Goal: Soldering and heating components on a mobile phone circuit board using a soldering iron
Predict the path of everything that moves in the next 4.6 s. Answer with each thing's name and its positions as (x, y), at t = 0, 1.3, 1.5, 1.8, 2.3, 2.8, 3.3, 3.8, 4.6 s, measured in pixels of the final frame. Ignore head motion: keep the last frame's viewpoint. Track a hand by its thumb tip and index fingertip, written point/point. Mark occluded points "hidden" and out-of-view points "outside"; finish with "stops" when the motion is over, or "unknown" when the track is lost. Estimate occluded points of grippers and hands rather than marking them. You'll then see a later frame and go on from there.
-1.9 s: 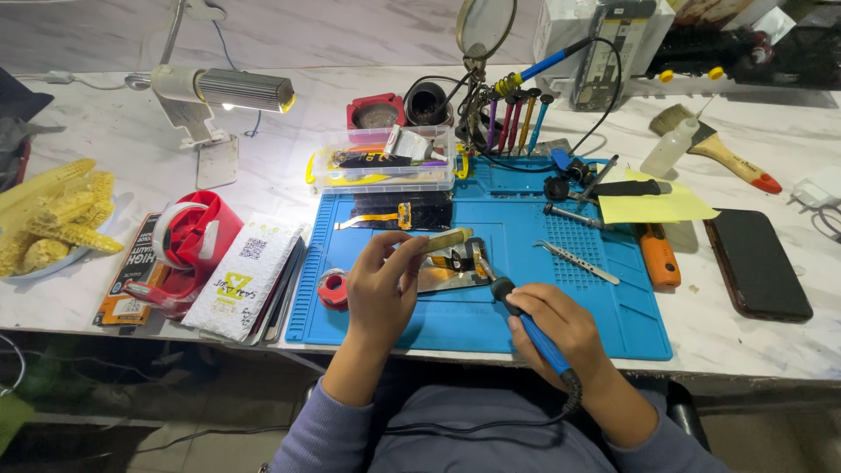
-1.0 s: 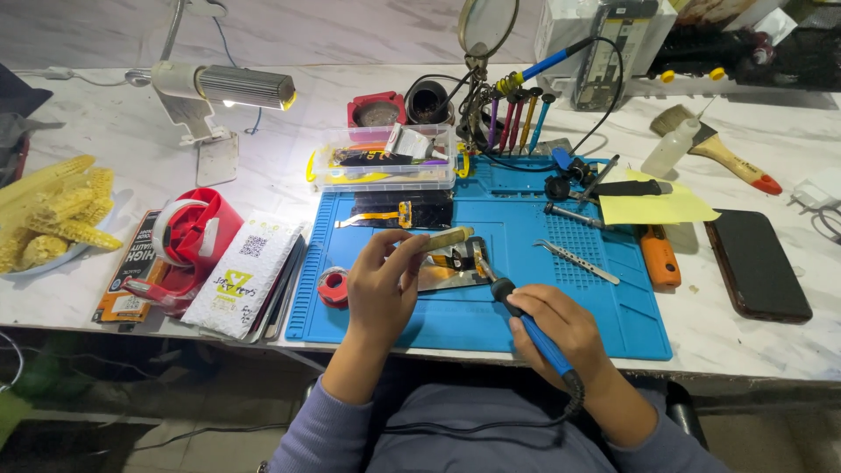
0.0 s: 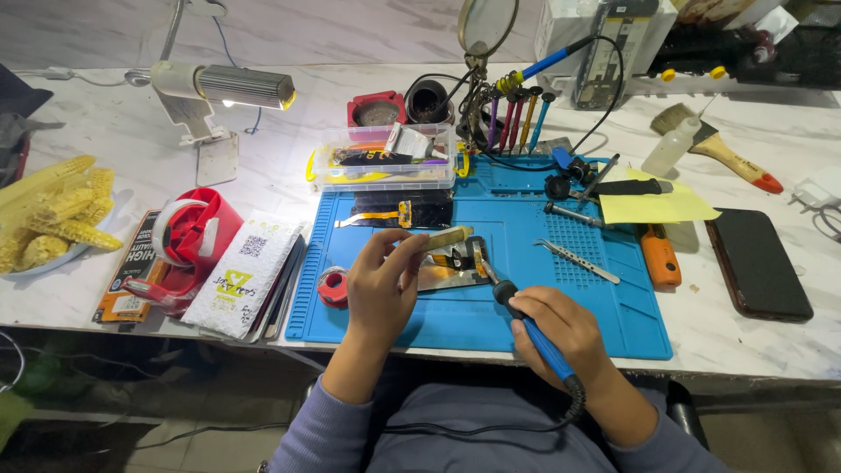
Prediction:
right hand: (516, 319)/(515, 302) (521, 333)/(520, 317) stops

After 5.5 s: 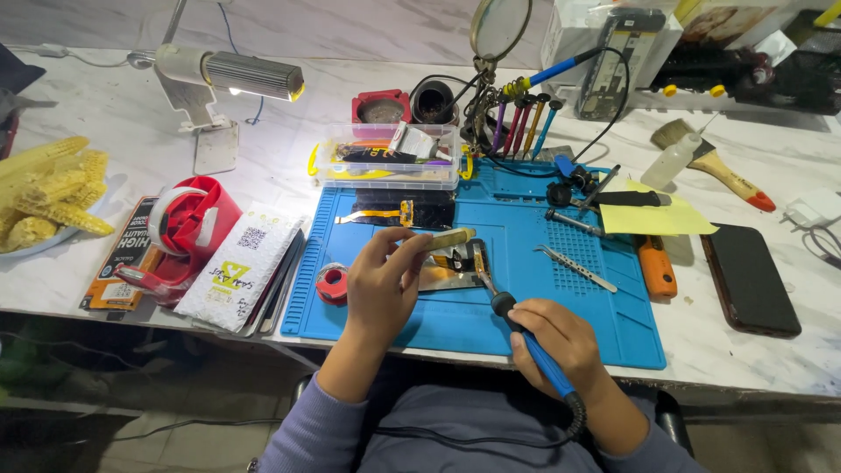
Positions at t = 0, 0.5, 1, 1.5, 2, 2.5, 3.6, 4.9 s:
right hand: (517, 333)/(513, 317) (512, 328)/(509, 310) (507, 320)/(507, 303) (513, 330)/(512, 314) (515, 332)/(512, 314) (513, 335)/(511, 316) (503, 326)/(504, 304) (504, 327)/(506, 308)

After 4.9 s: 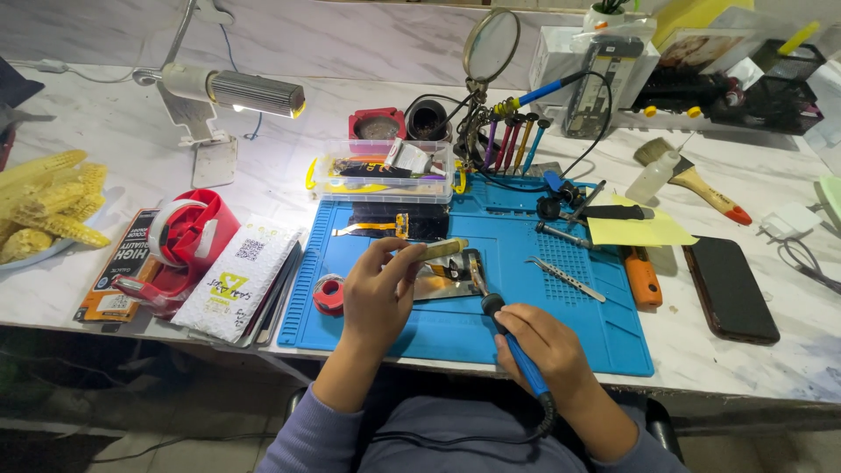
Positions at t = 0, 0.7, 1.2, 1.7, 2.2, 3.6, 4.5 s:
blue-handled soldering iron: (513, 343) (513, 340) (512, 344) (512, 341) (512, 337) (511, 360) (513, 360)
right hand: (497, 335)/(499, 316) (496, 333)/(498, 313) (497, 337)/(499, 318) (495, 334)/(498, 313) (497, 329)/(498, 307) (497, 349)/(497, 332) (499, 349)/(498, 333)

